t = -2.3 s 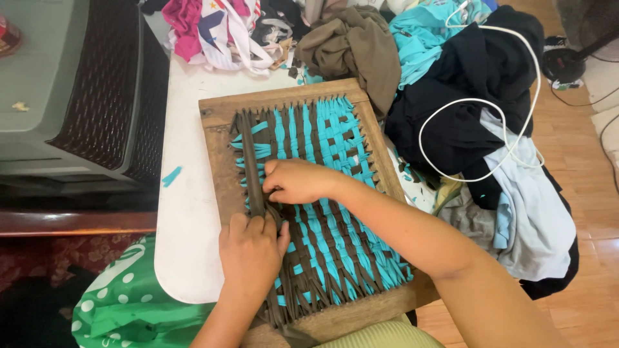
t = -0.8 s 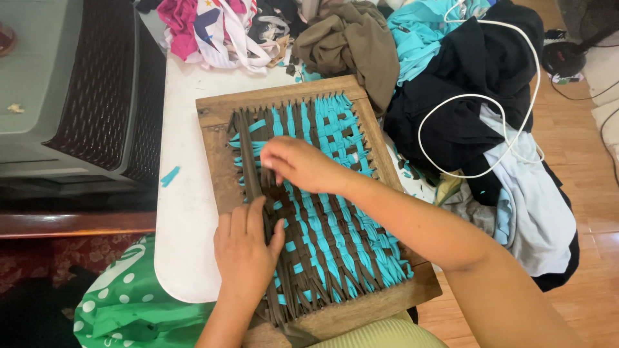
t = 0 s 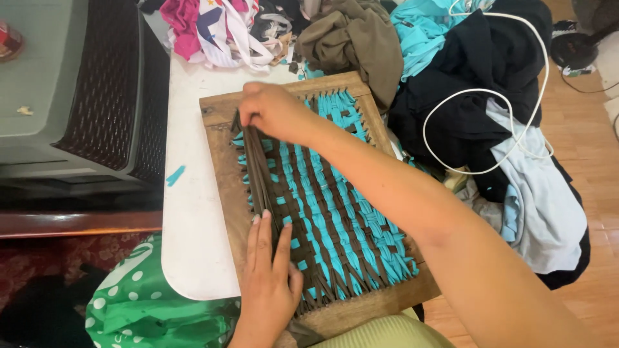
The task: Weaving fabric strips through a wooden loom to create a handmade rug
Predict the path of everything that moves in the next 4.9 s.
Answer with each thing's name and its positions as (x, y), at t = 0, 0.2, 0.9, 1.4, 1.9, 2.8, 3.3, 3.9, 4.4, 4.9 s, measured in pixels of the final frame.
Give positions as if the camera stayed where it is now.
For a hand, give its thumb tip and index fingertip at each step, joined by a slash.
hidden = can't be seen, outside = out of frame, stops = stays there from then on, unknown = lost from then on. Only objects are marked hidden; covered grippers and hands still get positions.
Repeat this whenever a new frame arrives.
brown fabric strip: (261, 174) (261, 173) (280, 217) (278, 189) (279, 195) (278, 194) (275, 194) (279, 202) (277, 191) (273, 184)
left hand: (289, 267)/(288, 224) (284, 271)/(288, 229) (273, 186)/(261, 182) (280, 204)/(269, 203) (277, 211)/(271, 190) (275, 205)/(269, 194) (269, 205)/(268, 197) (285, 205)/(271, 200) (290, 199)/(274, 192) (286, 202)/(269, 189)
right hand: (253, 120)/(247, 126) (252, 113)/(249, 112) (274, 204)/(264, 206) (278, 166)/(276, 165) (283, 178)/(278, 176) (278, 182)/(278, 184) (270, 181)/(275, 175) (267, 160)/(269, 171) (269, 168)/(275, 172) (270, 175)/(266, 173)

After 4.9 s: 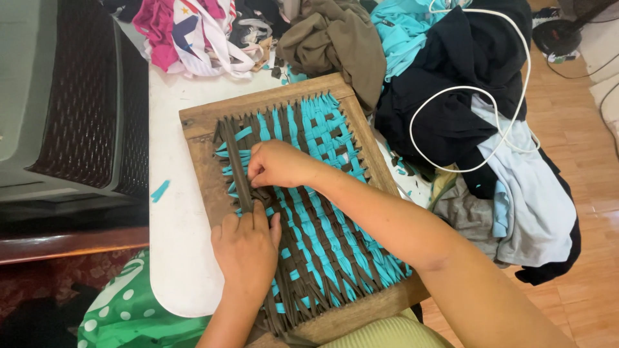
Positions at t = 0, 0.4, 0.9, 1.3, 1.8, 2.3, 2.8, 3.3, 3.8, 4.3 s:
brown fabric strip: (261, 194) (261, 195) (257, 184) (242, 153) (254, 197) (275, 201) (255, 178) (246, 175) (258, 180) (259, 187)
left hand: (274, 214)/(256, 202) (269, 217)/(251, 197) (256, 219)/(246, 196) (252, 224)/(249, 196) (259, 217)/(247, 184) (249, 195)/(250, 179) (257, 188)/(250, 189) (259, 183)/(249, 190) (266, 198)/(255, 192) (268, 201)/(253, 197)
right hand: (257, 185)/(253, 183) (258, 182)/(256, 182) (257, 155)/(254, 161) (231, 97)/(229, 99) (268, 205)/(267, 208) (301, 225)/(294, 224) (259, 157)/(252, 159) (235, 149)/(224, 151) (260, 173)/(256, 170) (256, 155)/(261, 162)

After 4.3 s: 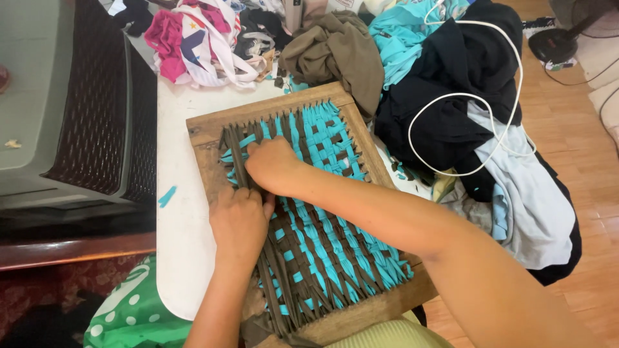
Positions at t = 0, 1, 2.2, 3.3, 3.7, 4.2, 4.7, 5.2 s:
brown fabric strip: (261, 191) (258, 177) (241, 163) (236, 142) (251, 176) (260, 162) (253, 163) (258, 171)
left hand: (270, 204)/(255, 201) (265, 193)/(252, 188) (253, 194)/(229, 160) (249, 193)/(236, 161) (261, 179)/(248, 152) (261, 178)/(255, 172) stops
right hand: (258, 160)/(263, 167) (250, 165)/(249, 167) (246, 139)/(245, 134) (226, 111)/(221, 106) (272, 177)/(261, 174) (270, 152)/(265, 152) (257, 155)/(254, 150) (247, 137)/(253, 144)

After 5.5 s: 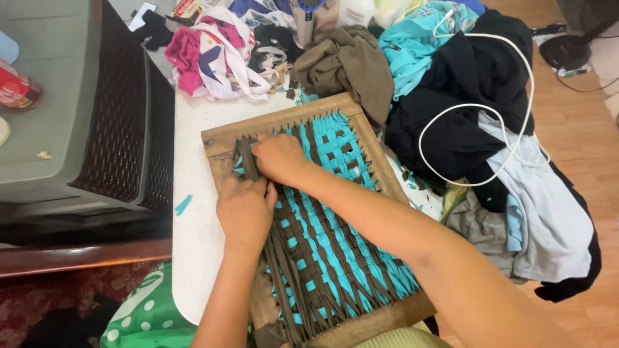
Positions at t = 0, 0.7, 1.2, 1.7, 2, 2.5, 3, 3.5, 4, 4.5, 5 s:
brown fabric strip: (265, 180) (265, 173) (263, 177) (261, 173) (260, 193) (263, 189) (277, 216) stops
brown fabric strip: (270, 253) (270, 253) (270, 253) (270, 253) (270, 253) (270, 253) (270, 253) (270, 253) (270, 253) (285, 224) (309, 219)
left hand: (270, 186)/(263, 188) (269, 185)/(263, 181) (250, 161)/(253, 159) (253, 158)/(253, 154) (245, 129)/(243, 127) (248, 130)/(247, 130) (248, 144)/(245, 138) (263, 221)/(264, 191) (283, 183)/(262, 170) (253, 134)/(246, 130) (268, 111)/(266, 103)
right hand: (258, 153)/(263, 157) (263, 162)/(260, 160) (264, 164)/(264, 164) (269, 158)/(266, 154) (269, 160)/(269, 154) (269, 158)/(270, 155) (275, 168)/(275, 164) (362, 183)/(347, 168) (367, 173)/(355, 168) (366, 179)/(356, 174) (275, 170)/(279, 155)

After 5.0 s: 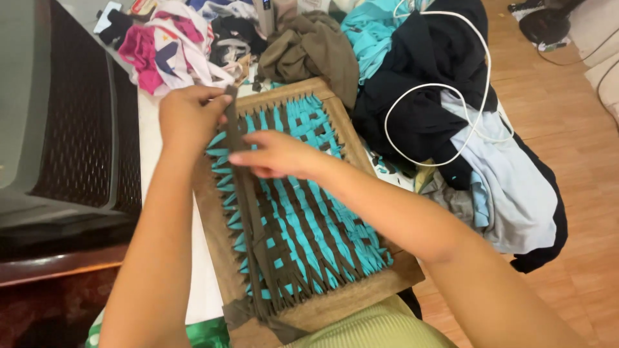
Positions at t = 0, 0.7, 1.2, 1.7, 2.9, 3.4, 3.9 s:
brown fabric strip: (245, 198) (220, 219) (223, 274) (226, 327) (222, 338) stops
left hand: (225, 103)/(224, 95) (264, 282)/(253, 280) (253, 292)/(247, 294) (252, 299)/(253, 291) (255, 304)/(255, 289) (255, 299)/(257, 288) (257, 301)/(244, 284)
right hand: (232, 159)/(242, 146) (177, 156)/(168, 160) (211, 328)/(224, 309) (286, 267)/(264, 276) (274, 254)/(252, 258) (271, 247)/(255, 257) (277, 260)/(256, 275)

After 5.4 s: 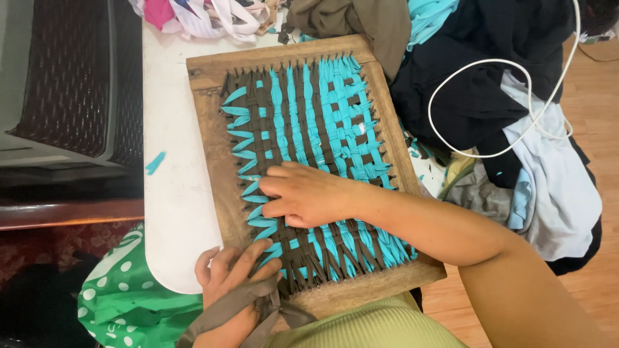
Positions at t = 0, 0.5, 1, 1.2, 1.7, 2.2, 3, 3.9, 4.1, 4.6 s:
right hand: (287, 214)/(278, 210) (295, 208)/(279, 213) (285, 186)/(264, 188) (283, 147)/(264, 155) (268, 97)/(244, 85) (268, 100)/(245, 91) (272, 104)/(248, 109) (269, 118)/(250, 130) (266, 121)/(254, 131) (272, 100)/(249, 109)

